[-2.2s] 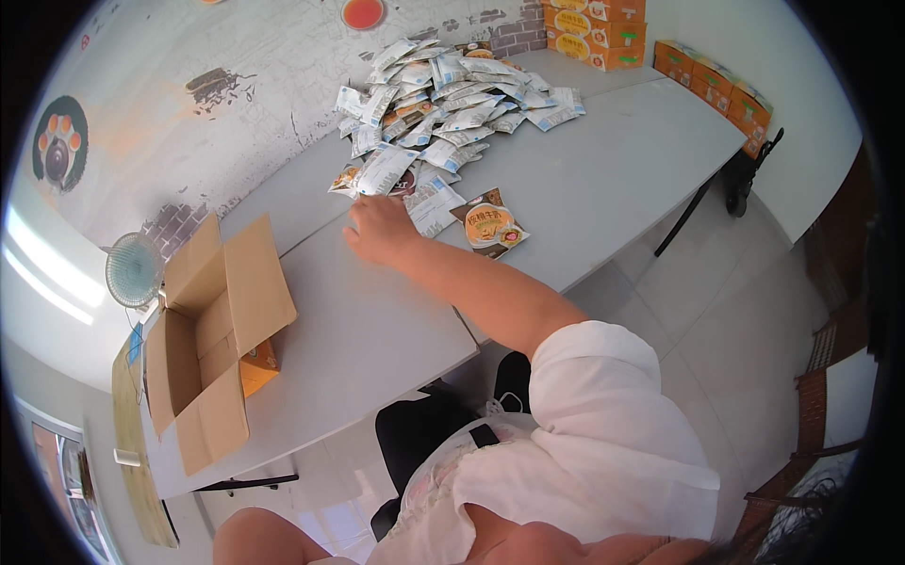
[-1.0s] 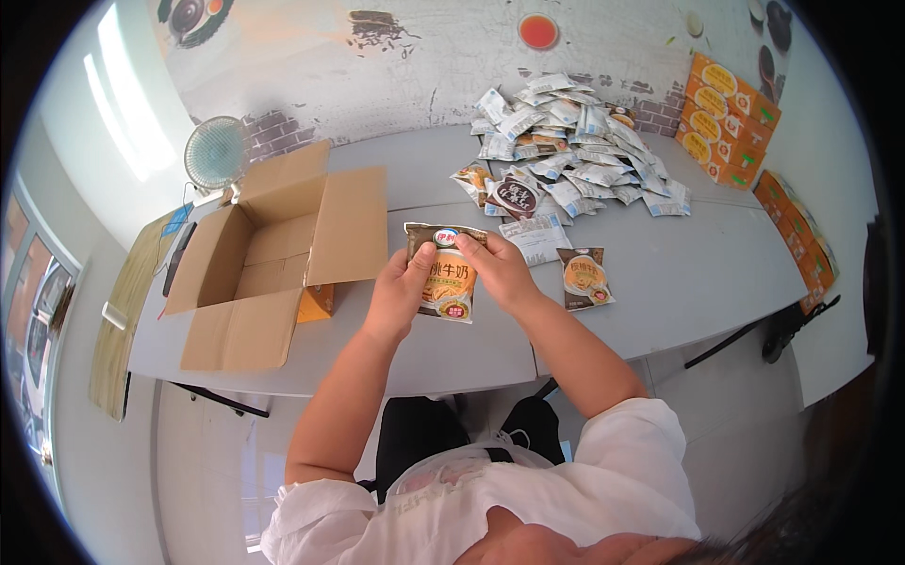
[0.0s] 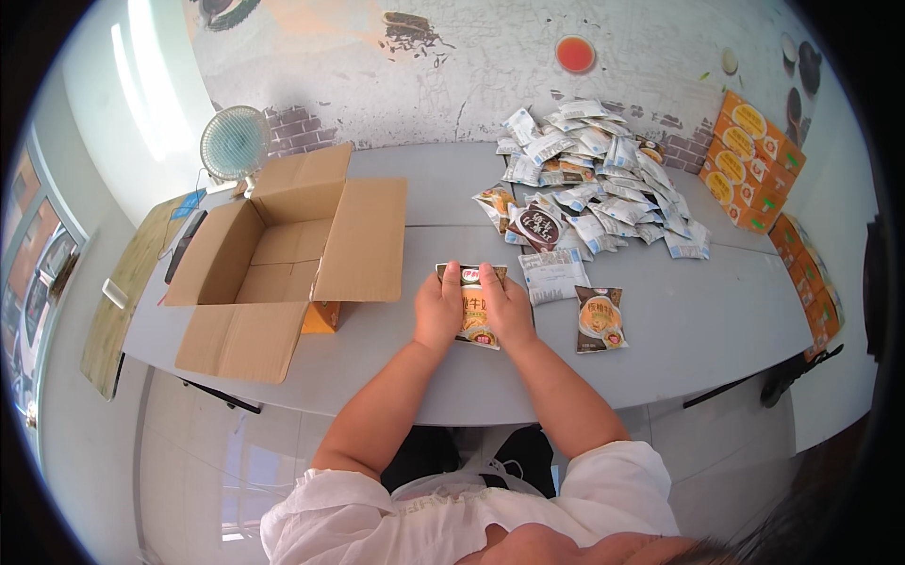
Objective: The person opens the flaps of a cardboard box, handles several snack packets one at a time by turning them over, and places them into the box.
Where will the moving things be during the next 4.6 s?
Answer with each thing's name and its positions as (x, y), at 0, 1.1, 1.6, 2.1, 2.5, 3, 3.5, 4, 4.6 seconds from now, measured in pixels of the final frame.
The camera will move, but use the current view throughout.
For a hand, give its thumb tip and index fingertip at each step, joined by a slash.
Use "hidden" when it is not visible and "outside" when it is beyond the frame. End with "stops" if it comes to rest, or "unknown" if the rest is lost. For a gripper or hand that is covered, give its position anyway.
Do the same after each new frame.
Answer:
brown and orange walnut milk packet with white back: (472, 304) (467, 319) (470, 313) (463, 301) (460, 304) (461, 303) (461, 303) (471, 274) (483, 297)
left hand: (450, 264)/(459, 283) (455, 277)/(464, 295) (438, 268)/(463, 284) (440, 258)/(458, 273) (434, 260)/(452, 274) (444, 261)/(457, 275) (442, 260)/(454, 277) (438, 259)/(456, 260) (467, 272)/(474, 279)
right hand: (483, 268)/(475, 288) (467, 297)/(479, 309) (475, 282)/(472, 295) (455, 311)/(456, 308) (450, 315)/(450, 312) (448, 312)/(452, 319) (451, 326)/(463, 340) (504, 267)/(501, 282) (511, 263)/(511, 277)

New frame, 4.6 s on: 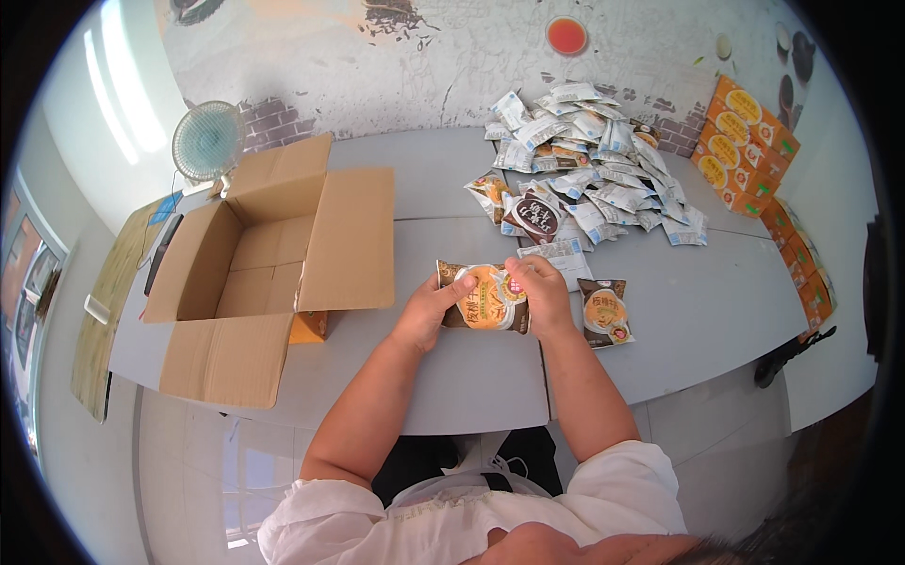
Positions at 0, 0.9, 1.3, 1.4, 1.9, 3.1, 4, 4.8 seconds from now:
brown and orange walnut milk packet with white back: (484, 297) (462, 287) (454, 271) (469, 270) (486, 299) (473, 310) (470, 307) (468, 300)
left hand: (466, 270)/(471, 275) (429, 258)/(444, 267) (418, 257)/(440, 256) (429, 257)/(454, 257) (467, 272)/(478, 284) (454, 270)/(462, 282) (451, 270)/(458, 276) (434, 264)/(454, 280)
right hand: (513, 259)/(512, 274) (466, 293)/(468, 304) (466, 289)/(465, 291) (484, 279)/(478, 280) (499, 282)/(486, 276) (468, 304)/(465, 301) (472, 291)/(473, 299) (458, 310)/(459, 300)

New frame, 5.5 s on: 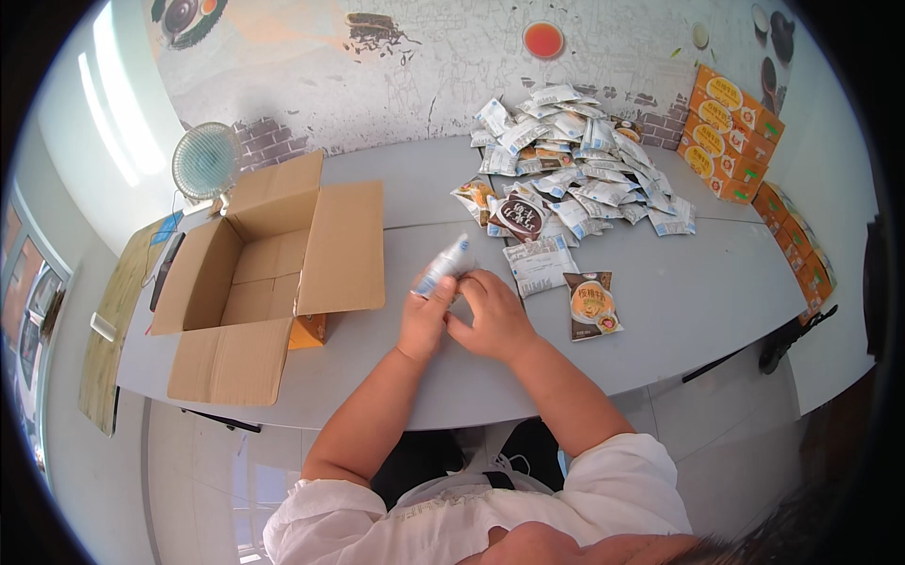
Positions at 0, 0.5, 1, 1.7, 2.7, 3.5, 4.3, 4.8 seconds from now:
brown and orange walnut milk packet with white back: (444, 267) (453, 291) (450, 298) (463, 289) (444, 287) (443, 288) (439, 290) (455, 300)
left hand: (448, 279)/(452, 256) (438, 266)/(447, 274) (432, 266)/(444, 276) (450, 270)/(457, 279) (420, 261)/(439, 279) (413, 261)/(437, 274) (414, 261)/(430, 279) (430, 271)/(446, 283)
right hand: (450, 311)/(462, 291) (457, 282)/(479, 296) (451, 290)/(454, 290) (464, 279)/(461, 280) (442, 309)/(452, 305) (437, 314)/(438, 311) (439, 316)/(451, 326) (450, 299)/(448, 297)

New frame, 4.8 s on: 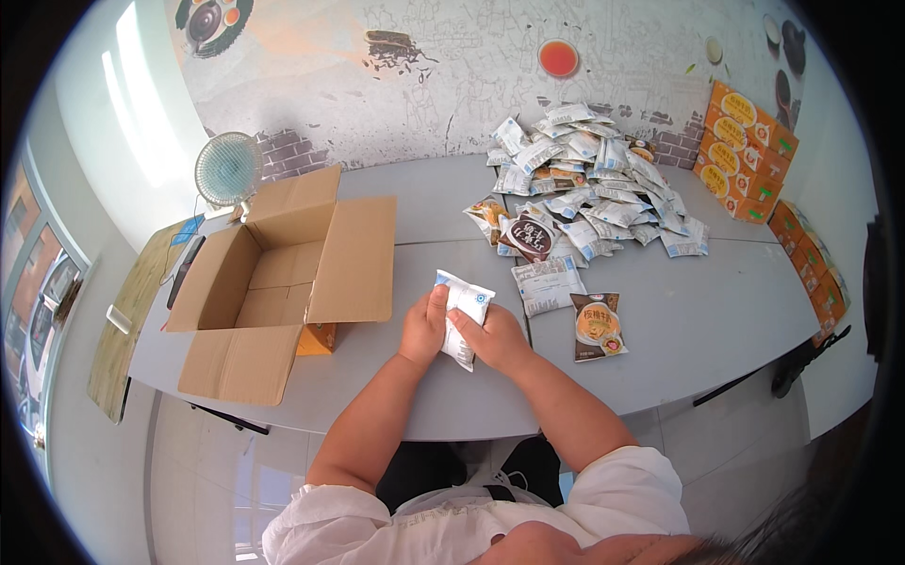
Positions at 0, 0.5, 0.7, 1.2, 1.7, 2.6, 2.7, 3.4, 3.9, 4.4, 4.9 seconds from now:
brown and orange walnut milk packet with white back: (461, 316) (464, 320) (463, 320) (476, 315) (476, 315) (481, 313) (483, 312) (302, 218) (301, 278) (309, 292) (309, 292)
left hand: (438, 287)/(453, 300) (448, 290)/(457, 305) (449, 290)/(458, 305) (471, 323)/(478, 309) (478, 323)/(483, 313) (486, 321)/(488, 302) (487, 320)/(491, 303) (297, 240)/(288, 228) (293, 297)/(290, 296) (321, 262)/(302, 283) (500, 256)/(511, 234)
right hand: (455, 316)/(454, 313) (460, 306)/(458, 304) (461, 308)/(459, 305) (477, 295)/(469, 291) (477, 292)/(470, 292) (499, 273)/(481, 291) (507, 268)/(483, 287) (491, 273)/(472, 296) (469, 289)/(464, 310) (450, 304)/(459, 325) (438, 320)/(443, 330)

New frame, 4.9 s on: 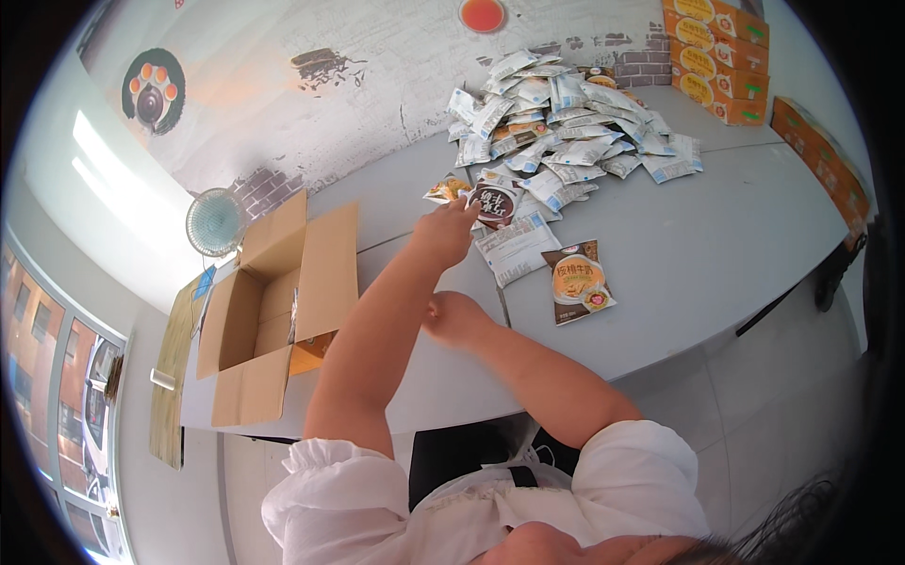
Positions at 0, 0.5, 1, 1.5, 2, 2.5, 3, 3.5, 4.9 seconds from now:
dark brown and white chocolate milk packet: (493, 201) (495, 202) (450, 252) (428, 277) (443, 291) (440, 295) (431, 291) (431, 306) (416, 295)
left hand: (466, 232)/(474, 208) (471, 225)/(481, 202) (429, 270)/(436, 241) (403, 261)/(423, 270) (422, 267)/(435, 280) (419, 271)/(430, 284) (398, 274)/(422, 274) (403, 269)/(422, 273) (390, 263)/(409, 269)
right hand: (415, 312)/(427, 319) (422, 324)/(427, 324) (469, 232)/(453, 241) (430, 270)/(429, 263) (435, 271)/(438, 272) (451, 255)/(451, 282) (423, 291)/(427, 288) (423, 307)/(425, 298) (421, 316)/(439, 323)

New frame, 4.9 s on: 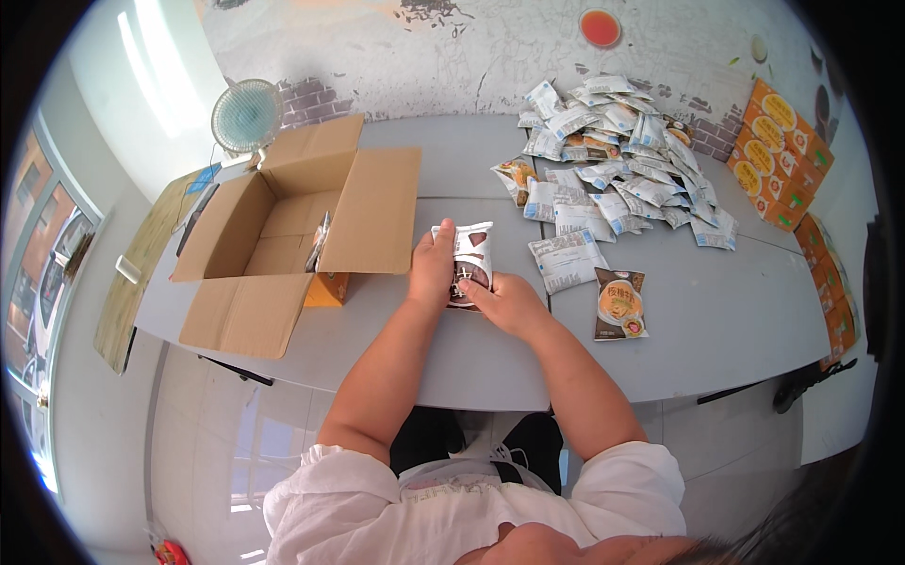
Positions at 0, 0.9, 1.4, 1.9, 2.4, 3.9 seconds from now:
dark brown and white chocolate milk packet: (465, 263) (463, 250) (504, 256) (469, 246) (479, 251) (479, 251)
left hand: (445, 221)/(459, 234) (429, 217)/(445, 226) (465, 233)/(486, 239) (439, 225)/(452, 229) (451, 229)/(464, 237) (445, 221)/(461, 232)
right hand: (465, 287)/(474, 299) (477, 265)/(485, 285) (554, 223)/(539, 236) (487, 253)/(485, 267) (488, 258)/(492, 276) (506, 246)/(500, 275)

